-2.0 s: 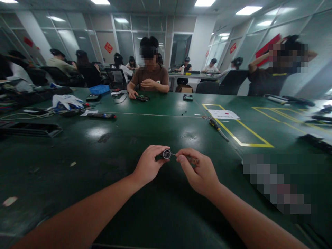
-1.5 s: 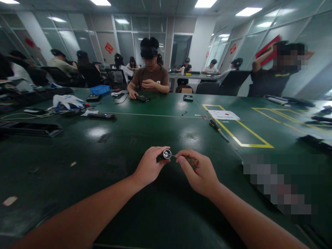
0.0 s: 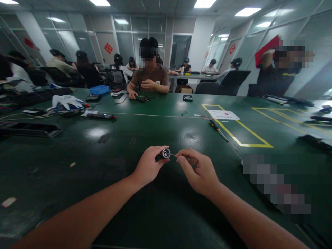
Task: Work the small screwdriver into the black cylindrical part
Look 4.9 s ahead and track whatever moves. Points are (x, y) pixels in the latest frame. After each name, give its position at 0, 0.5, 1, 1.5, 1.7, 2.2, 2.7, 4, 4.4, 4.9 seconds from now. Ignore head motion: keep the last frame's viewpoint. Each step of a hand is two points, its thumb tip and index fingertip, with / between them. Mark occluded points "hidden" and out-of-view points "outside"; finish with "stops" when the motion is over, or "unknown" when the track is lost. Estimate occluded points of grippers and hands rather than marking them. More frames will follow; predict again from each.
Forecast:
black cylindrical part with silver rim: (165, 154) (165, 153) (164, 154) (165, 154) (165, 153) (162, 153) (161, 151) stops
small screwdriver with amber handle: (184, 159) (185, 158) (185, 158) (186, 159) (186, 157) (183, 151) (183, 153) (180, 153) (182, 151) (181, 154)
left hand: (169, 158)/(170, 147) (168, 158)/(170, 147) (168, 157)/(170, 146) (167, 157)/(170, 146) (168, 157)/(170, 147) (165, 156)/(168, 145) (164, 154)/(166, 144) (161, 152)/(164, 142) stops
right hand: (181, 157)/(177, 158) (181, 156)/(177, 158) (182, 156)/(178, 159) (182, 156)/(178, 159) (182, 155)/(178, 157) (183, 148)/(179, 150) (181, 151)/(178, 151) (178, 152)/(173, 152) (183, 150)/(179, 150) (179, 153)/(174, 153)

